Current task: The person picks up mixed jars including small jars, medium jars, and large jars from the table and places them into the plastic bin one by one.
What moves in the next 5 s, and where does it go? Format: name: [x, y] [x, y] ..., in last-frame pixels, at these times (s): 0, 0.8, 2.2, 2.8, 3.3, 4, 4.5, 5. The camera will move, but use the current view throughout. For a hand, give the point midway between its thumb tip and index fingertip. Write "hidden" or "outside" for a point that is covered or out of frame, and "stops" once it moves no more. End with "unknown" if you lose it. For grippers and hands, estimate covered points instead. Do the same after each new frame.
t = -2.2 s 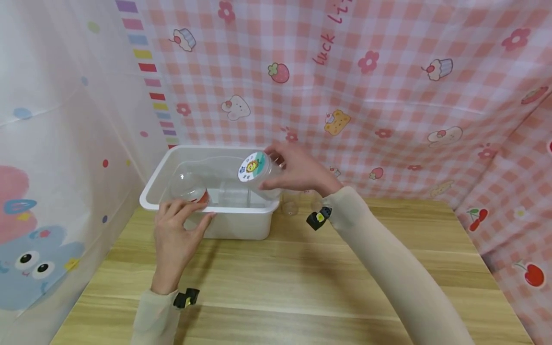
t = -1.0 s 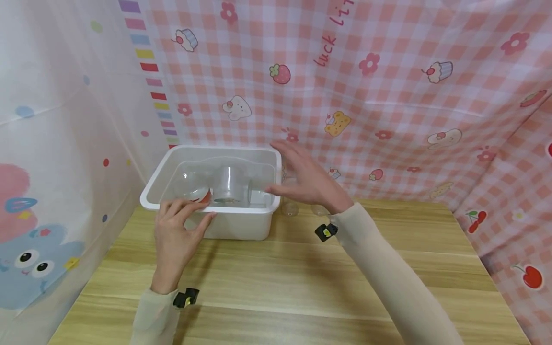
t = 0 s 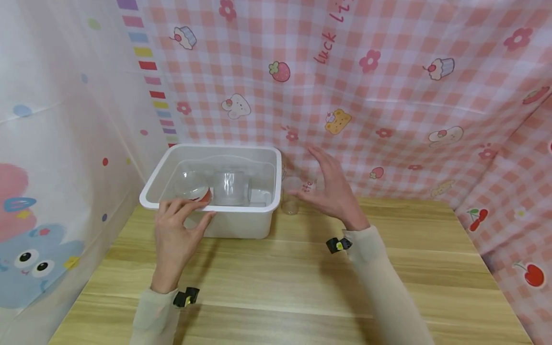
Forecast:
small clear jar with translucent lid: [321, 199] [321, 199] [324, 195] [328, 193] [322, 194] [315, 192] [309, 192] [300, 192]
right hand: [296, 169] [322, 173] [320, 193] [323, 192] [319, 191] [310, 191] [305, 192] [297, 191]

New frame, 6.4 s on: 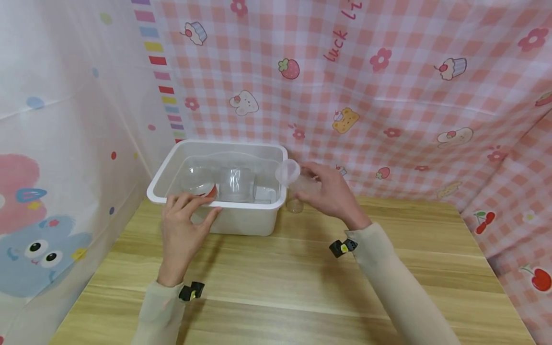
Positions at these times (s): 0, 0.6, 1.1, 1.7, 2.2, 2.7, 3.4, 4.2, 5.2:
small clear jar with translucent lid: [295, 179] [287, 175] [270, 171] [256, 174] [263, 180] stops
right hand: [293, 179] [286, 175] [270, 173] [254, 174] [258, 168] [272, 166] [293, 165] [301, 176] [294, 187]

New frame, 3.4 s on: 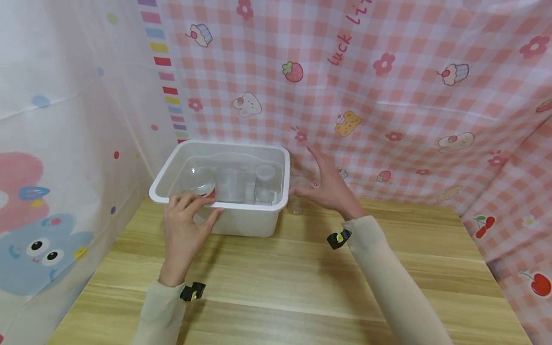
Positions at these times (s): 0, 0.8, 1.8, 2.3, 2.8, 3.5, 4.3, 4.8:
small clear jar with translucent lid: [298, 195] [298, 195] [297, 195] [296, 196] [301, 194] [304, 192] [305, 185] [306, 176]
right hand: [295, 167] [303, 178] [295, 189] [295, 190] [301, 187] [304, 186] [303, 180] [304, 173]

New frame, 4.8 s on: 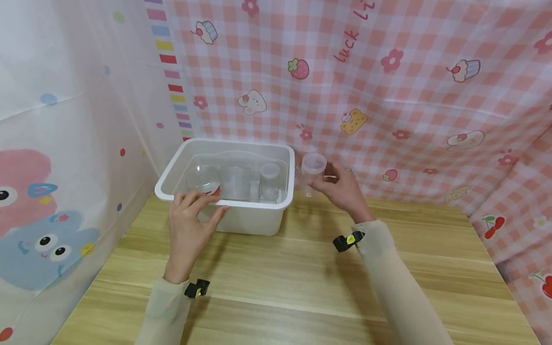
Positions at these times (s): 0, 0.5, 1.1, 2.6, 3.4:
small clear jar with translucent lid: [312, 174] [312, 165] [301, 157] hidden hidden
right hand: [309, 171] [308, 162] [295, 155] [272, 163] [293, 165]

